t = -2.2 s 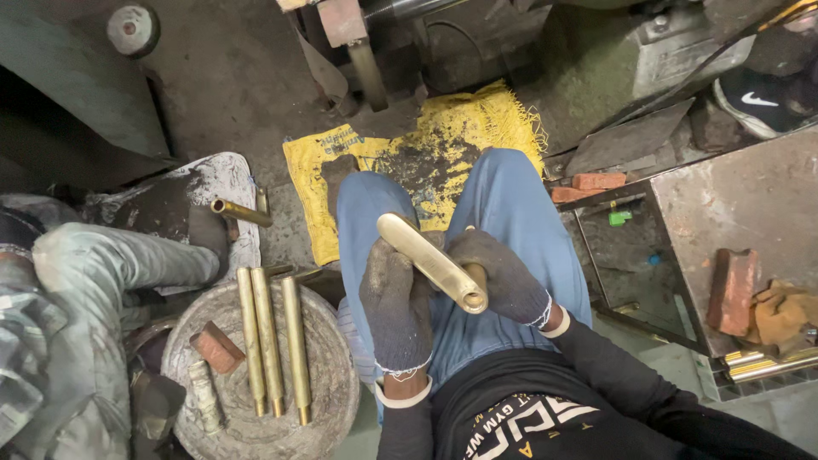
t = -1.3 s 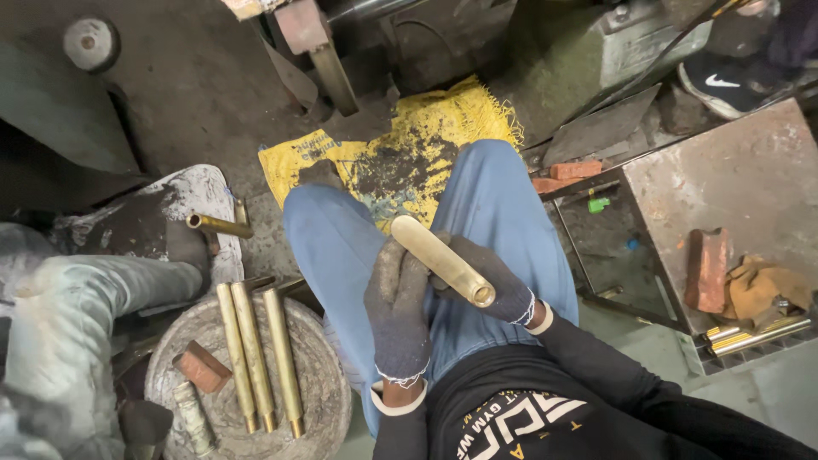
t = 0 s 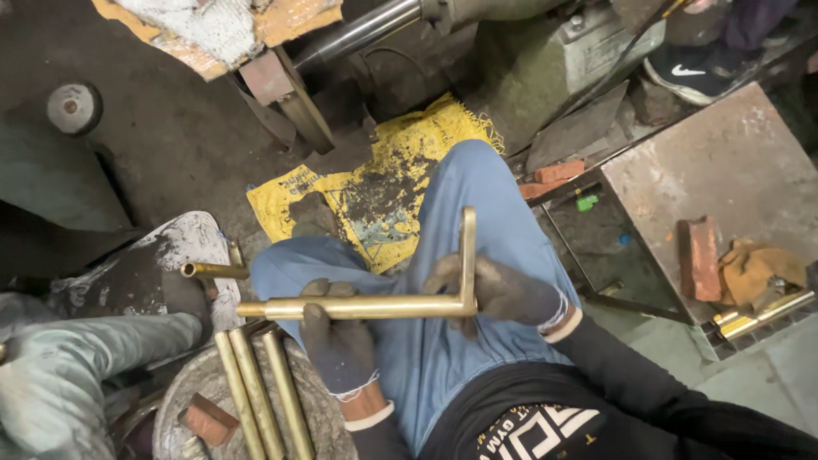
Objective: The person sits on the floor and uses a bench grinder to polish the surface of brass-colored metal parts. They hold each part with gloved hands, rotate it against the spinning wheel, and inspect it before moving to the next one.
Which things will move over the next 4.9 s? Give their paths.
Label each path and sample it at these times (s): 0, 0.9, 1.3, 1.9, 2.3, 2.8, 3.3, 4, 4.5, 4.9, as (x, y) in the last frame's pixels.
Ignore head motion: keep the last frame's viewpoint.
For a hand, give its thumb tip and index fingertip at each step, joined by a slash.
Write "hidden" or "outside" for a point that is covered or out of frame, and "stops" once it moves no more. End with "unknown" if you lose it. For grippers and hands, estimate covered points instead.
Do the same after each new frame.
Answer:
L-shaped brass spout: (390, 307) (318, 237) (310, 231) (320, 234) (341, 237) (343, 235) (338, 230) (433, 306) (427, 362) (392, 319)
left hand: (313, 311)/(322, 285) (287, 286)/(289, 270) (284, 275)/(280, 263) (288, 274)/(284, 270) (304, 274)/(302, 273) (294, 274)/(299, 272) (292, 278)/(301, 260) (461, 384)/(481, 353) (409, 288)/(387, 271) (337, 271)/(316, 270)
right hand: (455, 322)/(432, 288) (333, 190)/(332, 183) (328, 187)/(325, 181) (329, 191)/(333, 187) (341, 186)/(351, 188) (344, 187)/(354, 186) (341, 170)/(336, 177) (401, 273)/(380, 260) (366, 318)/(346, 298) (464, 361)/(415, 315)

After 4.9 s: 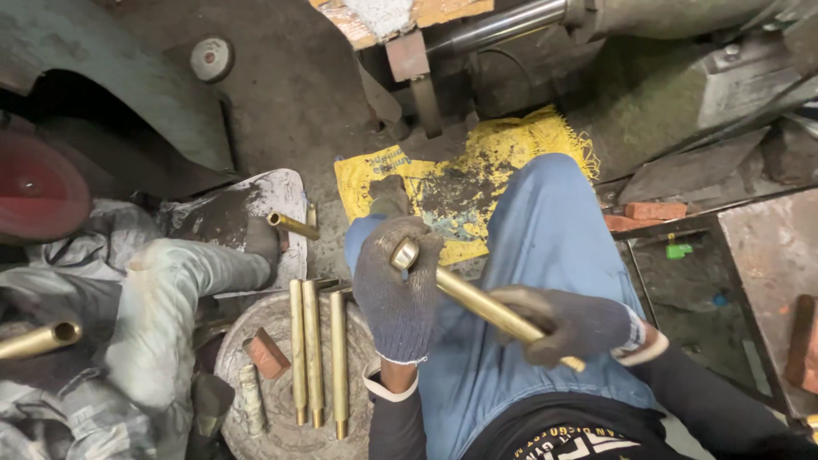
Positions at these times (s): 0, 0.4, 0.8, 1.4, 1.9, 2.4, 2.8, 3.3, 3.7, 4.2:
L-shaped brass spout: (470, 296) (489, 234) (502, 168) (492, 160) (496, 170) (512, 166) (491, 163) (495, 169) (472, 181) (465, 198)
left hand: (438, 236)/(420, 230) (430, 228)/(425, 226) (472, 185)/(455, 180) (459, 155)/(441, 156) (461, 151)/(462, 160) (463, 157)/(466, 159) (446, 155)/(451, 160) (450, 154)/(453, 159) (435, 164)/(430, 167) (446, 202)/(426, 175)
right hand: (529, 357)/(484, 303) (571, 225)/(565, 210) (564, 128)/(555, 136) (534, 118)/(526, 129) (539, 114)/(536, 127) (547, 109)/(547, 114) (526, 114)/(529, 123) (527, 121)/(526, 121) (515, 135)/(509, 142) (479, 203)/(480, 170)

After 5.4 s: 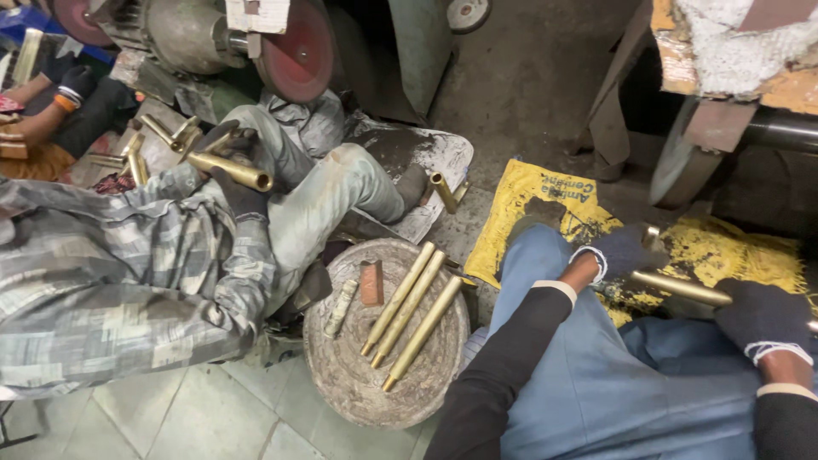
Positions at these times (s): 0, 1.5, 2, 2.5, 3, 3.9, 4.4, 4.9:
L-shaped brass spout: (680, 287) (703, 308) (692, 311) (693, 309) (709, 286) (687, 303) (685, 335) (682, 304)
left hand: (667, 260)/(651, 242) (685, 263)/(676, 260) (677, 260)/(662, 257) (677, 249)/(658, 255) (658, 280)/(675, 252) (655, 301)/(671, 289) (689, 348)/(680, 328) (632, 333)/(616, 344)
right hand: (722, 305)/(720, 293) (748, 334)/(740, 319) (742, 336)/(735, 321) (745, 331)/(734, 309) (745, 304)/(744, 292) (657, 336)/(657, 300) (670, 365)/(690, 332) (711, 349)/(742, 362)

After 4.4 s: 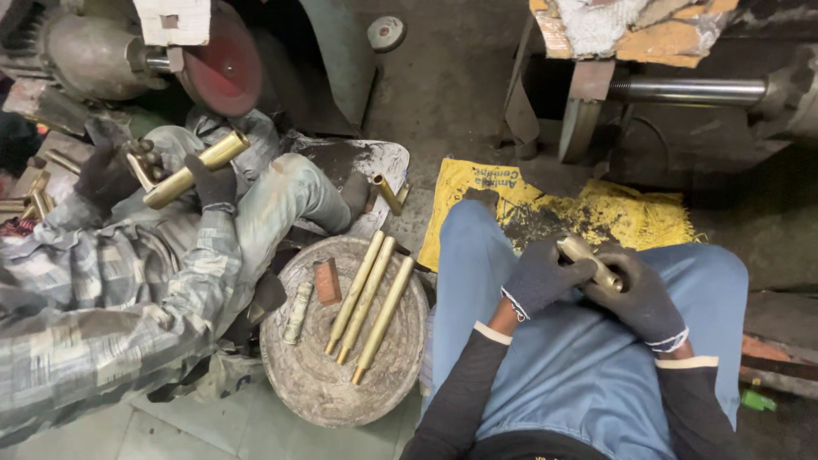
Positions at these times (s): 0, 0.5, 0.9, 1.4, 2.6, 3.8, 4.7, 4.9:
L-shaped brass spout: (592, 262) (584, 236) (530, 217) (505, 216) (512, 225) (497, 209) (482, 212) (482, 210)
left hand: (594, 267)/(586, 255) (553, 271)/(544, 286) (464, 188)/(467, 175) (456, 199)/(460, 199) (458, 198)/(465, 198) (485, 202)/(511, 198) (482, 208)/(502, 216) (477, 208)/(497, 213)
right hand: (587, 291)/(597, 262) (611, 268)/(634, 271) (580, 239)/(587, 227) (555, 206)/(560, 206) (558, 208)/(555, 210) outside unknown

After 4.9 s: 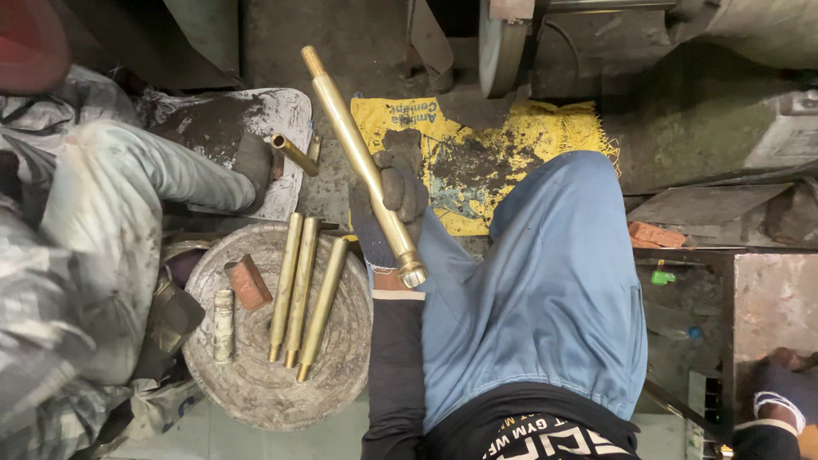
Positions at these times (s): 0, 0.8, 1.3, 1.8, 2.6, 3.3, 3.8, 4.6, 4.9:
L-shaped brass spout: (369, 176) (379, 181) (420, 126) (422, 117) (405, 123) (380, 173) (406, 129) (418, 134) (421, 129)
reddish polishing compound bar: (785, 359) (792, 352) (551, 151) (492, 145) (637, 244) (787, 347) stops
left hand: (363, 176)/(389, 176) (365, 147)/(377, 149) (415, 97)/(415, 105) (416, 105)/(415, 104) (393, 101)/(409, 104) (345, 143)/(373, 123) (378, 97)/(387, 98) (393, 108)/(398, 110) (398, 97)/(405, 104)
right hand: (790, 350)/(800, 358) (789, 334)/(806, 339) (563, 134)/(540, 123) (480, 132)/(475, 126) (574, 154)/(583, 135) (502, 176)/(490, 156) (483, 112)/(472, 119) (479, 112)/(480, 114) (485, 115)/(485, 117)

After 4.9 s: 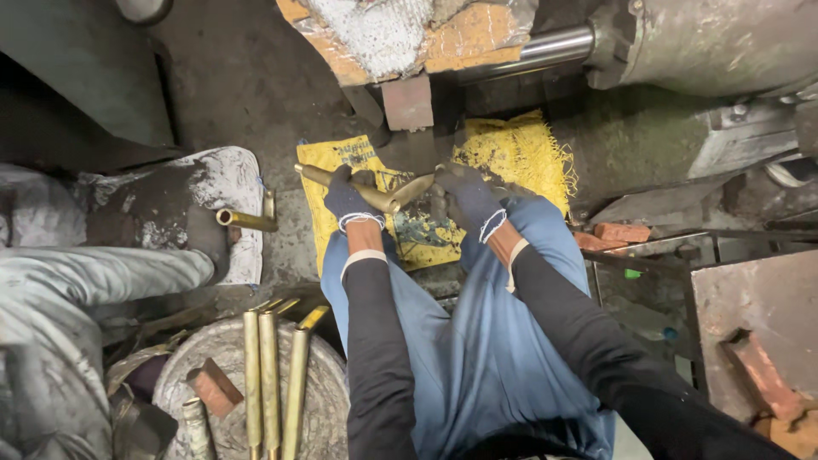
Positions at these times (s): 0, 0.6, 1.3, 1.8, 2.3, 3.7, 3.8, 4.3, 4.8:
L-shaped brass spout: (376, 198) (389, 187) (424, 216) (544, 352) (507, 330) (433, 250) (430, 248) (437, 246) (461, 346)
left hand: (345, 167)/(354, 169) (362, 157)/(362, 161) (396, 194)/(393, 194) (449, 320)/(437, 282) (457, 230)/(465, 220) (385, 195)/(391, 188) (380, 197)/(385, 190) (367, 211)/(365, 200) (348, 364)/(328, 338)
right hand: (438, 178)/(438, 178) (451, 173)/(437, 180) (499, 196)/(464, 199) (562, 272)/(514, 295) (527, 333)/(496, 272) (447, 205)/(425, 205) (442, 204)/(420, 205) (430, 203)/(409, 207) (478, 368)/(420, 321)

